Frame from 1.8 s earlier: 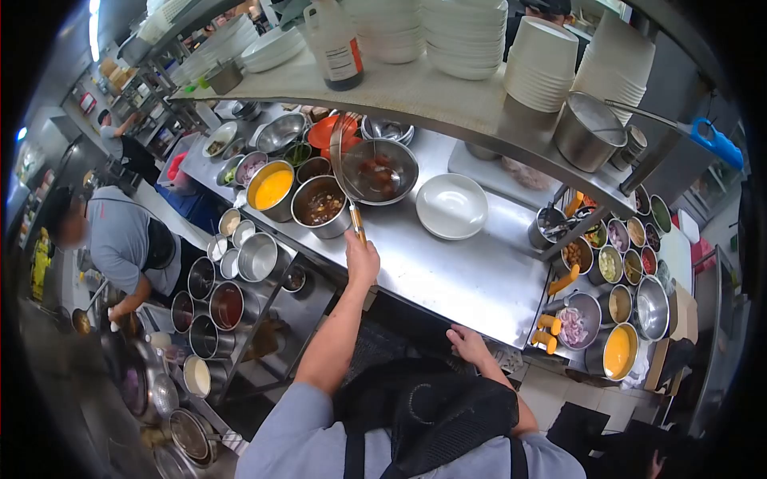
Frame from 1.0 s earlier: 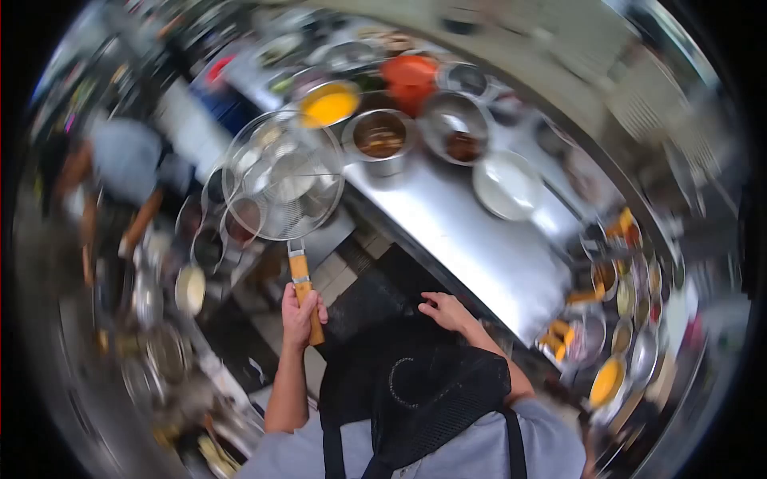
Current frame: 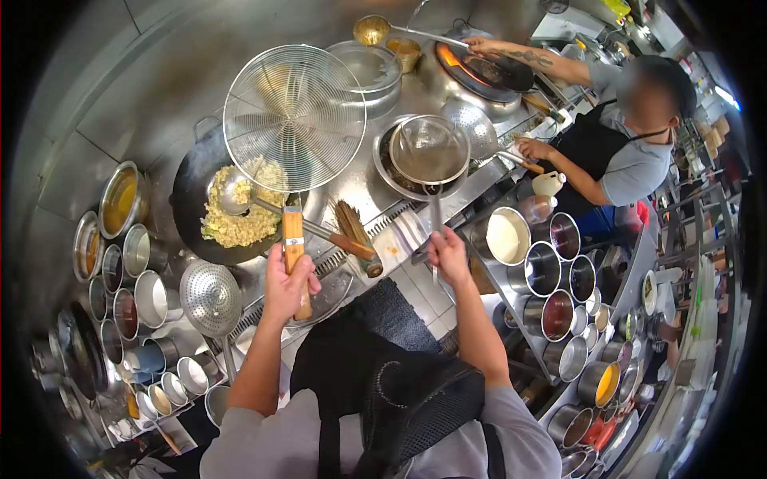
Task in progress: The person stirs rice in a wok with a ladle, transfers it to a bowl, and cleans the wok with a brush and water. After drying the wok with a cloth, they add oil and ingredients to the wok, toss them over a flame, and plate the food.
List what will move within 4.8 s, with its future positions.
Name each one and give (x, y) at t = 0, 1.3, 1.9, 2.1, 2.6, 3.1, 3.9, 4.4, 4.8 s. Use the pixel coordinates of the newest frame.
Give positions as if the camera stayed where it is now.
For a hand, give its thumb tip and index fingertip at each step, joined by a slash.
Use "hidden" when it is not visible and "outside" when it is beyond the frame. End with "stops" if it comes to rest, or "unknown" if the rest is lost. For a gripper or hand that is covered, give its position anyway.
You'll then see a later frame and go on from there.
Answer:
wire spider skimmer with wooden handle: (295, 119) (304, 111) (330, 121) (342, 127) (345, 133) (326, 134) (335, 126) (360, 144) (414, 159)
fine mesh strainer with metal handle: (429, 150) (433, 147) (446, 148) (446, 144) (443, 134) (430, 136) (432, 154) (452, 137) (447, 137)
square fried food piece: hidden (407, 152) (422, 154) (424, 157) (432, 163) (424, 159) (412, 153) (420, 160) hidden
left hand: (308, 254)/(300, 251) (349, 221)/(340, 221) (372, 226)/(364, 227) (380, 231)/(370, 230) (392, 224)/(381, 225) (377, 242)/(368, 241) (377, 229)/(368, 230) (396, 232)/(386, 232) (433, 228)/(427, 227)
right hand: (434, 231)/(431, 230) (492, 203)/(488, 211) (500, 204)/(495, 201) (505, 191)/(501, 185) (516, 193)/(506, 175) (495, 151)/(498, 155) (496, 196)/(493, 201) (523, 205)/(518, 189) (492, 227)/(485, 226)

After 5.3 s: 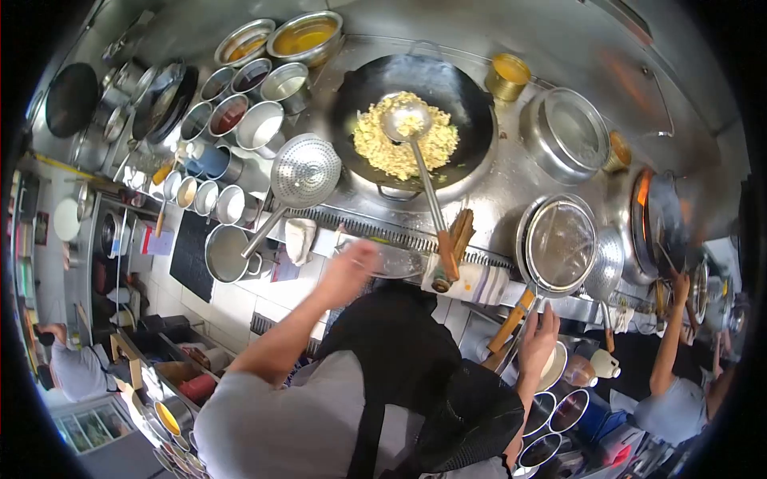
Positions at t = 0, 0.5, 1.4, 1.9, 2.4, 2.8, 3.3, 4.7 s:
metal ladle with wooden handle: (406, 121) (401, 117) (385, 134) (380, 140) (418, 119) (407, 186) (376, 212) (393, 141)
black wok: (412, 123) (412, 123) (412, 123) (407, 125) (411, 124) (396, 165) (394, 188) (407, 159)
white cloth: (300, 239) (300, 236) (392, 195) (385, 192) (388, 194) (376, 247) (377, 272) (386, 262)
fried rice: (405, 138) (405, 138) (405, 138) (406, 134) (401, 137) (398, 154) (394, 159) (402, 141)
left hand: (375, 258)/(374, 251) (309, 242)/(294, 230) (393, 181)/(394, 182) (391, 181)/(392, 182) (399, 180)/(398, 180) (384, 216)/(386, 207) (383, 252)/(387, 245) (388, 249)/(389, 242)
right hand: (534, 310)/(550, 301) (446, 238)/(452, 217) (440, 228)/(443, 199) (436, 240)/(439, 213) (471, 237)/(475, 208) (530, 296)/(527, 269) (503, 298)/(496, 265) (487, 246)/(480, 218)

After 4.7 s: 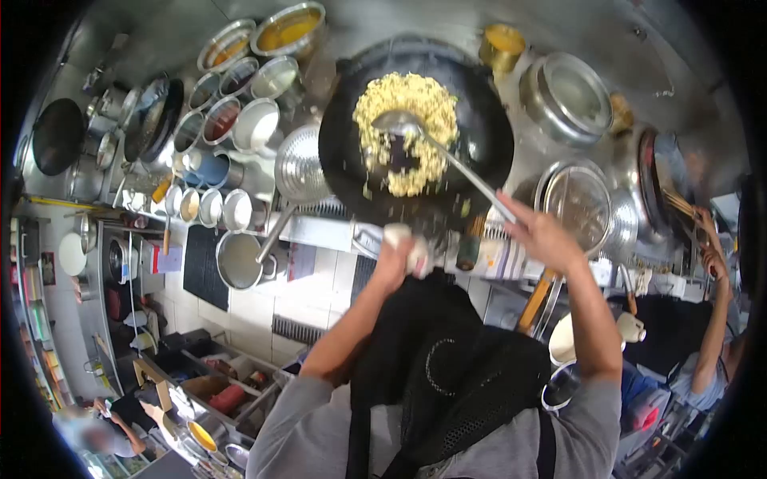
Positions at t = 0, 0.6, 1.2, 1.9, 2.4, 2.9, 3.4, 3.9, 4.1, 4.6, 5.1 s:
metal ladle with wooden handle: (399, 125) (403, 118) (353, 69) (362, 84) (374, 82) (393, 77) (357, 136) (408, 131) (391, 86) (394, 110) (416, 94)
black wok: (415, 141) (409, 100) (399, 99) (407, 100) (404, 98) (402, 97) (399, 132) (411, 137) (403, 119) (404, 103) (404, 100)
white cloth: (409, 249) (408, 182) (407, 183) (412, 187) (405, 184) (405, 182) (389, 227) (410, 240) (393, 209) (398, 184) (398, 185)
fried rice: (406, 123) (394, 110) (401, 118) (392, 96) (393, 85) (390, 102) (394, 139) (419, 115) (402, 118) (392, 99) (391, 91)
left hand: (409, 236)/(408, 228) (411, 168)/(407, 164) (412, 170)/(406, 168) (415, 178)/(414, 175) (412, 177)/(409, 172) (410, 171)/(404, 166) (397, 211)/(399, 201) (411, 231)/(408, 224) (392, 197)/(389, 193) (403, 175)/(400, 167) (400, 176)/(392, 167)
right hand: (512, 222)/(502, 194) (479, 17)/(485, 37) (384, 22)/(402, 33) (437, 37)/(449, 61) (469, 39)/(478, 58) (463, 9)/(471, 24) (453, 151)/(463, 163) (487, 132)/(500, 152) (543, 72)/(559, 103) (470, 82)/(482, 100) (505, 36)/(511, 55)

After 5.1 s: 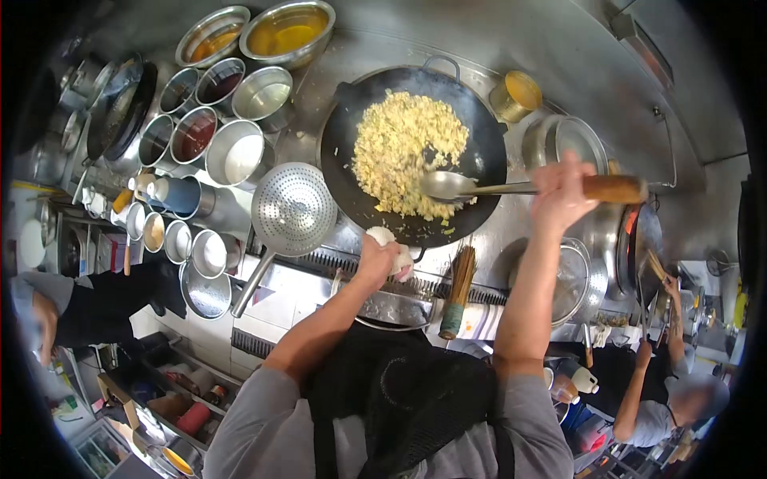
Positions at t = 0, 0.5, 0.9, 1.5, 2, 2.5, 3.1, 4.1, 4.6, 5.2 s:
metal ladle with wooden handle: (447, 186) (409, 158) (395, 262) (493, 293) (410, 178) (415, 168) (396, 194) (462, 309) (401, 192) (454, 176)
black wok: (413, 157) (413, 158) (409, 212) (415, 216) (417, 162) (414, 157) (414, 166) (421, 207) (416, 161) (416, 155)
white cloth: (392, 251) (390, 246) (388, 315) (396, 324) (396, 251) (393, 249) (389, 253) (398, 305) (401, 251) (398, 250)
fried rice: (405, 150) (409, 179) (402, 250) (457, 217) (416, 190) (401, 153) (404, 191) (451, 245) (406, 194) (404, 141)
left hand: (396, 243)/(387, 229) (396, 237)/(390, 227) (396, 302)/(402, 287) (403, 309)/(391, 288) (400, 243)/(395, 232) (401, 245)/(393, 233) (395, 250)/(385, 236) (402, 296)/(395, 281) (409, 248)/(404, 236) (405, 243)/(397, 230)
right hand: (567, 149)/(566, 175) (492, 162)/(497, 183) (498, 296)/(496, 306) (596, 334)/(589, 337) (479, 197)/(482, 220) (537, 167)/(536, 189) (498, 208)/(500, 225) (584, 347)/(578, 355) (490, 205)/(491, 218) (576, 152)/(574, 173)

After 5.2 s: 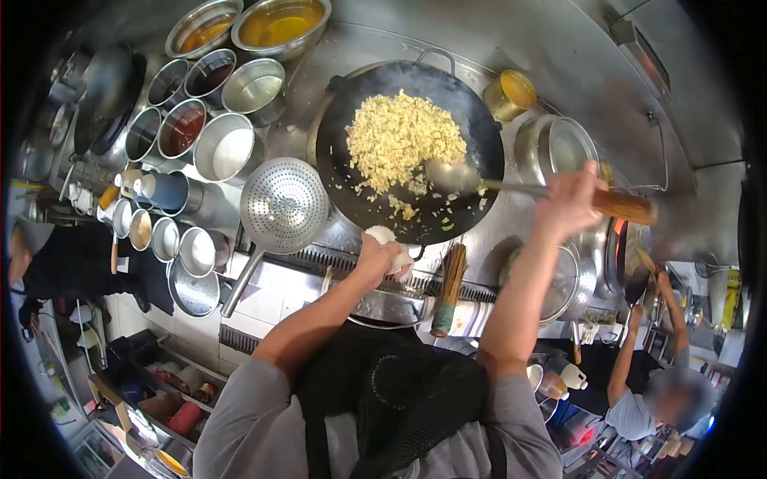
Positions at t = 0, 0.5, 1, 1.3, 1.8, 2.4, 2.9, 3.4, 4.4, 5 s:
metal ladle with wooden handle: (452, 177) (424, 202) (432, 299) (480, 309) (405, 182) (398, 180) (408, 245) (402, 234) (411, 230) (467, 161)
black wok: (410, 153) (407, 154) (403, 223) (400, 222) (412, 154) (408, 157) (412, 196) (402, 215) (409, 218) (416, 223)
white cloth: (391, 249) (389, 243) (378, 310) (380, 333) (383, 242) (384, 245) (391, 276) (372, 329) (375, 322) (373, 311)
fried rice: (404, 141) (394, 174) (410, 269) (439, 249) (406, 196) (396, 175) (413, 214) (412, 195) (413, 205) (405, 223)
left hand: (397, 242)/(389, 229) (402, 245)/(399, 233) (390, 290)/(390, 272) (386, 309)/(382, 296) (386, 230)/(384, 222) (394, 235)/(391, 224) (394, 268)/(395, 264) (378, 316)/(377, 304) (381, 301)/(382, 293) (382, 305)/(386, 295)
right hand: (576, 159)/(573, 178) (495, 103)/(505, 125) (560, 276)/(556, 308) (581, 336)/(575, 343) (437, 274)/(441, 258) (466, 305)/(469, 275) (502, 342)/(502, 313) (486, 344)/(486, 317) (495, 336)/(494, 308) (474, 339)/(489, 314)

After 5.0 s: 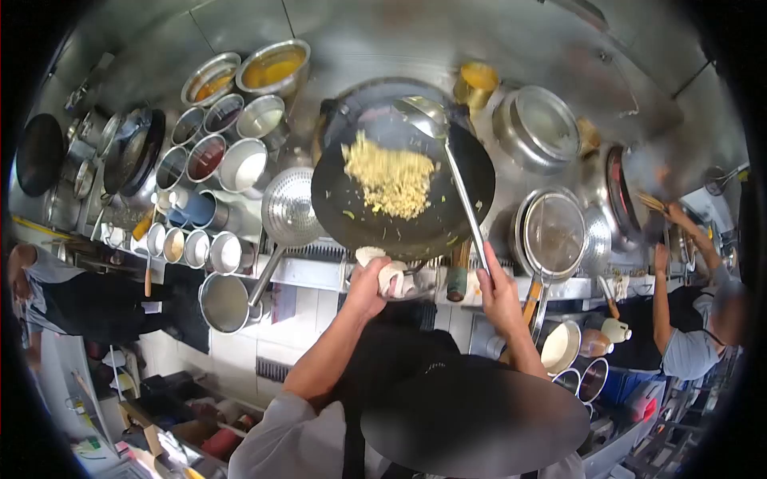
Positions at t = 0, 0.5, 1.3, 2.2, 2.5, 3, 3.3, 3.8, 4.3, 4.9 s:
metal ladle with wooden handle: (423, 117) (383, 153) (385, 164) (386, 196) (423, 256) (413, 282) (467, 457) outside outside outside
black wok: (403, 183) (383, 168) (380, 152) (387, 171) (414, 207) (449, 283) (462, 339) (466, 350) (461, 345) (452, 389)
white cloth: (382, 269) (365, 267) (345, 254) (361, 264) (320, 276) (333, 210) (374, 217) (378, 207) (378, 200) (400, 235)
fried rice: (389, 177) (369, 164) (379, 125) (389, 185) (415, 237) (416, 281) (437, 325) (445, 333) (442, 330) (436, 368)
left hand: (389, 261)/(392, 254) (368, 261)/(355, 242) (349, 247)/(329, 224) (365, 257)/(366, 247) (330, 271)/(334, 270) (343, 217)/(350, 220) (383, 226)/(392, 235) (385, 221)/(401, 234) (384, 214)/(401, 226) (406, 251)/(415, 263)
right hand: (481, 275)/(486, 245) (438, 248)/(430, 234) (449, 246)/(444, 240) (428, 295)/(420, 286) (413, 361)/(410, 338) (248, 321)/(296, 324) (183, 338)/(237, 374) (290, 461)/outside (271, 443)/(272, 473) (236, 383)/(226, 419)

